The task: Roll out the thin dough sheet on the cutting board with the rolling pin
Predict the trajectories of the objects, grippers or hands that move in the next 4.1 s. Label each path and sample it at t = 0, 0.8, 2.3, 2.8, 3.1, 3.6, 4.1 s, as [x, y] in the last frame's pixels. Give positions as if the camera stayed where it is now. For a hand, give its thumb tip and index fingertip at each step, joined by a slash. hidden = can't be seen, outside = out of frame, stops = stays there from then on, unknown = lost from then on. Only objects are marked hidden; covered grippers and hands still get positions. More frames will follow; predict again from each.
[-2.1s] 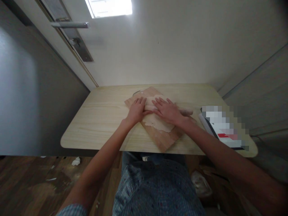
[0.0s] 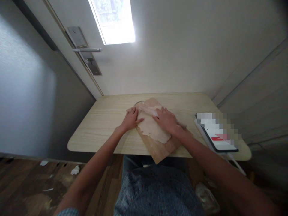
wooden rolling pin: [159, 115] [153, 110] [156, 119] [156, 123] [152, 117] [152, 110] [152, 111]
wooden cutting board: [155, 127] [157, 121] stops
left hand: [143, 118]/[140, 110] [143, 136]/[131, 128] [145, 121]/[139, 123] [142, 123]/[139, 117] [143, 112]/[140, 106] [143, 103]/[141, 104] [143, 104]/[141, 106]
right hand: [154, 116]/[157, 110] [146, 113]/[146, 108] [161, 117]/[161, 117] [164, 123]/[162, 115] [158, 109]/[158, 104] [156, 101]/[157, 97] [156, 102]/[156, 100]

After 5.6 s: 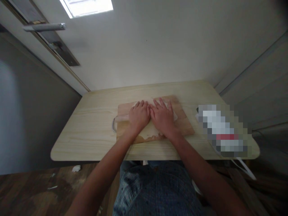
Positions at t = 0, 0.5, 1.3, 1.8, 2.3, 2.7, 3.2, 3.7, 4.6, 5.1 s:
wooden rolling pin: [144, 116] [143, 107] [143, 110] [145, 125] [145, 118] [144, 109] [144, 105] [145, 112] [148, 126] [143, 116]
left hand: [148, 107]/[148, 104] [144, 95]/[144, 98] [145, 98]/[143, 102] [153, 130]/[151, 117] [151, 114]/[149, 105] [147, 98]/[145, 100] [145, 95]/[144, 97] [147, 105]/[146, 106] [151, 125]/[148, 116] [146, 105]/[145, 105]
right hand: [151, 110]/[149, 106] [148, 97]/[148, 97] [150, 99]/[151, 99] [157, 128]/[155, 119] [154, 115]/[153, 108] [151, 99]/[151, 98] [152, 96]/[152, 97] [152, 106]/[151, 106] [154, 128]/[151, 118] [149, 106]/[147, 103]

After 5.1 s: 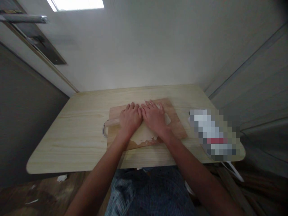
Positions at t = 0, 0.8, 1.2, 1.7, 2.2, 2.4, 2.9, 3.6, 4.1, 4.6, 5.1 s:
wooden rolling pin: [136, 120] [134, 110] [135, 115] [140, 129] [137, 124] [136, 116] [137, 108] [137, 110] [138, 117] [138, 119] [137, 110]
left hand: [139, 109]/[139, 108] [134, 98]/[134, 100] [137, 103]/[135, 107] [144, 133]/[141, 121] [143, 121]/[140, 111] [141, 108]/[139, 106] [138, 92]/[136, 96] [136, 102]/[135, 104] [139, 116]/[138, 109] [142, 123]/[140, 113] [142, 106]/[140, 106]
right hand: [143, 109]/[141, 106] [141, 98]/[142, 99] [141, 103]/[142, 101] [147, 133]/[145, 122] [147, 120]/[144, 113] [144, 107]/[143, 106] [144, 97]/[144, 98] [145, 102]/[143, 102] [144, 116]/[143, 113] [145, 120]/[142, 114] [145, 102]/[145, 106]

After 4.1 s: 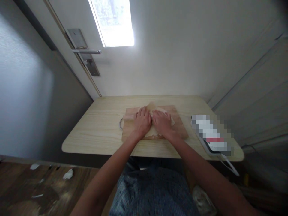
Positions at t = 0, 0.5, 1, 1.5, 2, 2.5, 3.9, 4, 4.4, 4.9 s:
wooden rolling pin: [148, 117] [149, 119] [148, 112] [148, 110] [148, 109] [149, 110] stops
left hand: [150, 116]/[149, 111] [152, 121]/[150, 114] [152, 109]/[150, 109] [151, 104]/[149, 106] [151, 105]/[150, 104] [153, 106]/[148, 106] [148, 110]/[151, 107] [149, 109]/[151, 108] [152, 108]/[150, 108] [150, 110]/[150, 109]
right hand: [153, 116]/[152, 114] [154, 119]/[152, 115] [155, 106]/[154, 110] [153, 105]/[152, 104] [153, 105]/[150, 101] [154, 107]/[150, 103] [154, 109]/[151, 107] [154, 109]/[151, 107] [154, 106]/[152, 109] [153, 110]/[153, 110]

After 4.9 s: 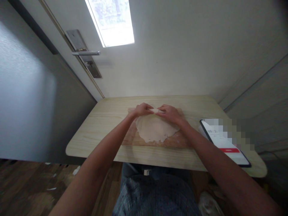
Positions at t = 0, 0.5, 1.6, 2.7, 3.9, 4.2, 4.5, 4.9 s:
wooden rolling pin: [153, 111] [153, 112] [152, 115] [151, 117] [151, 120] stops
thin dough sheet: [157, 126] [156, 127] [157, 128] [156, 130] [157, 131] stops
left hand: [153, 113]/[153, 111] [154, 115]/[155, 111] [154, 120]/[154, 114] [155, 112]/[152, 116] [154, 116]/[152, 118] stops
right hand: [156, 113]/[156, 112] [157, 116]/[155, 111] [159, 108]/[157, 111] [158, 112]/[160, 115] [159, 114]/[161, 118] stops

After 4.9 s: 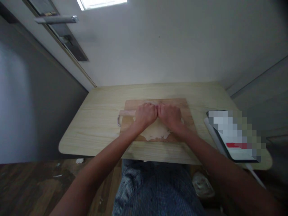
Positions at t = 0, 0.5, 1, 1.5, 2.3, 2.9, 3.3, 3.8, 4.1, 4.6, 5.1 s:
wooden rolling pin: [151, 113] [151, 112] [151, 101] [150, 99] [117, 98] [102, 107] [105, 110] [125, 107] [137, 109] [160, 103] [159, 113]
thin dough sheet: [156, 125] [156, 124] [155, 119] [156, 119] [157, 114] [159, 104] [163, 120] [161, 121] stops
left hand: [156, 106]/[153, 111] [147, 117]/[146, 111] [147, 96]/[146, 96] [148, 101]/[145, 99] [111, 109]/[113, 112] [96, 120]/[99, 121] [98, 122]/[101, 123] [118, 116]/[119, 118] [128, 119]/[128, 120] [153, 110]/[150, 111] [150, 108]/[148, 106]
right hand: [159, 105]/[161, 110] [158, 115]/[158, 109] [155, 105]/[155, 100] [157, 89]/[154, 89] [142, 133]/[136, 117] [161, 88]/[158, 76] [177, 109]/[176, 101] [146, 124]/[146, 114] [156, 123]/[154, 115] [164, 121]/[160, 119] [163, 103]/[163, 96]

